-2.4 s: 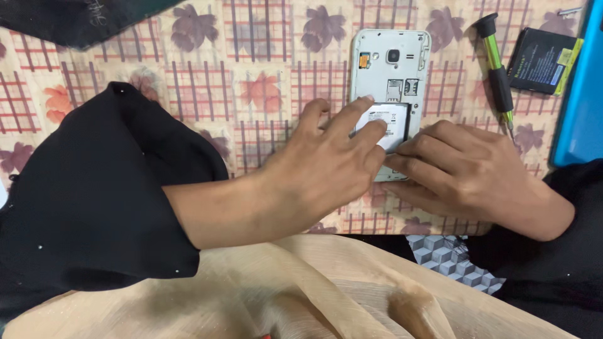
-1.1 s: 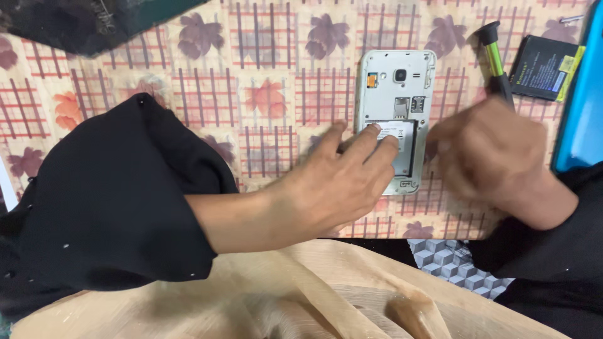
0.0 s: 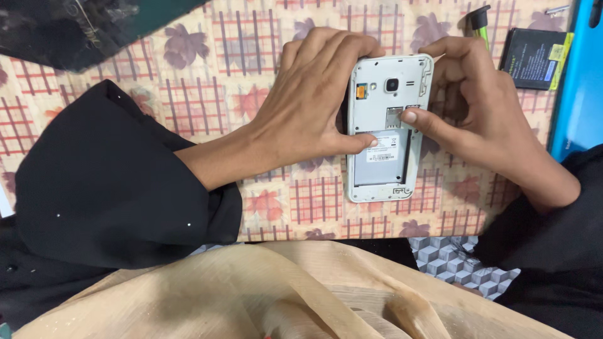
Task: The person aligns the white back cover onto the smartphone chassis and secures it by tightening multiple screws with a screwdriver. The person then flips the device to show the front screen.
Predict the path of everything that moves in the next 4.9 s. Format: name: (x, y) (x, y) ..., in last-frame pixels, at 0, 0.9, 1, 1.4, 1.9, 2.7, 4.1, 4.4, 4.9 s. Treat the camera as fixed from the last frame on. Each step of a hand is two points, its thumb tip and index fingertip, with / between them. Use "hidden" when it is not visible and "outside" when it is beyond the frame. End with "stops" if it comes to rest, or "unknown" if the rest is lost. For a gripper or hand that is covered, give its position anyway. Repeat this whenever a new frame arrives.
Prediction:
white smartphone chassis: (388, 128) (391, 125) (394, 125) (388, 127) (404, 114) (417, 88) (408, 20) (372, 46) (441, 119)
phone display panel with copper foil backing: hidden hidden hidden hidden hidden hidden (398, 6) (372, 36) (439, 110)
left hand: (368, 145)/(374, 54) (374, 152)/(394, 54) (372, 150)/(389, 40) (368, 140)/(394, 40) (372, 144)/(377, 70) (370, 137)/(363, 115) (317, 18)/outside (291, 14)/outside (346, 82)/(365, 70)
right hand: (405, 111)/(432, 52) (411, 126)/(435, 59) (413, 125)/(445, 53) (409, 152)/(425, 42) (411, 137)/(419, 106) (405, 145)/(418, 97) (447, 84)/(484, 52) (432, 93)/(475, 46) (426, 125)/(483, 61)

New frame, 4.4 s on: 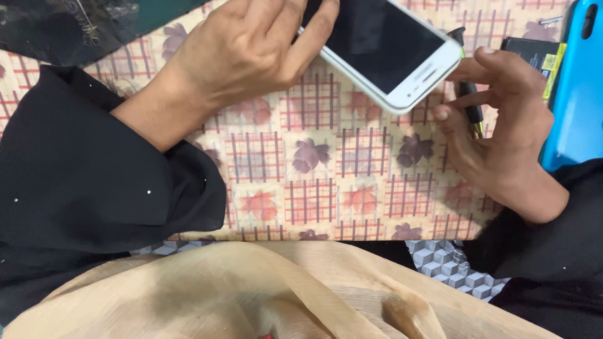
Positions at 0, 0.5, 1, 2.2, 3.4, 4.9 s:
white smartphone chassis: (377, 49) (444, 122) (406, 114) (384, 134) (391, 128) (411, 118)
phone display panel with copper foil backing: (377, 40) (442, 112) hidden hidden hidden (359, 107)
left hand: (297, 16)/outside (350, 84)/(369, 72) (370, 119)/(375, 71) (350, 80)/(362, 64) (342, 136)/(411, 45) (353, 97)/(396, 13)
right hand: (435, 96)/(479, 51) (428, 128)/(486, 65) (440, 122)/(445, 107) (422, 144)/(427, 109) (411, 133)/(450, 50) (439, 124)/(459, 74)

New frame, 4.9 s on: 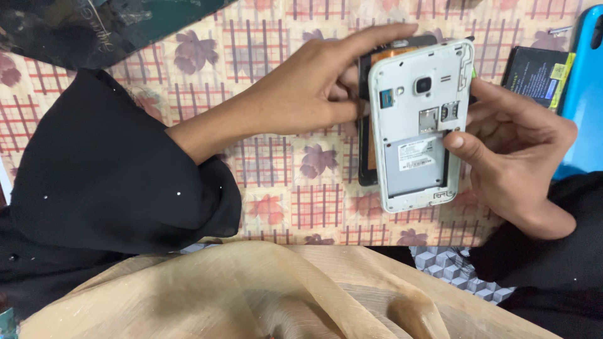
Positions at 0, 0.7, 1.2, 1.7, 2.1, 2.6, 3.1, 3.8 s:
white smartphone chassis: (420, 125) (414, 114) (413, 103) (412, 51) (383, 56) (340, 49) (340, 48) (338, 38)
phone display panel with copper foil backing: (369, 113) (264, 75) (164, 39) stops
right hand: (449, 132)/(470, 83) (437, 121)/(459, 78) (440, 120)/(473, 69) (457, 112)/(479, 74) (476, 101)/(491, 77) (467, 103)/(484, 83) (493, 104)/(508, 88) (496, 106)/(514, 96)

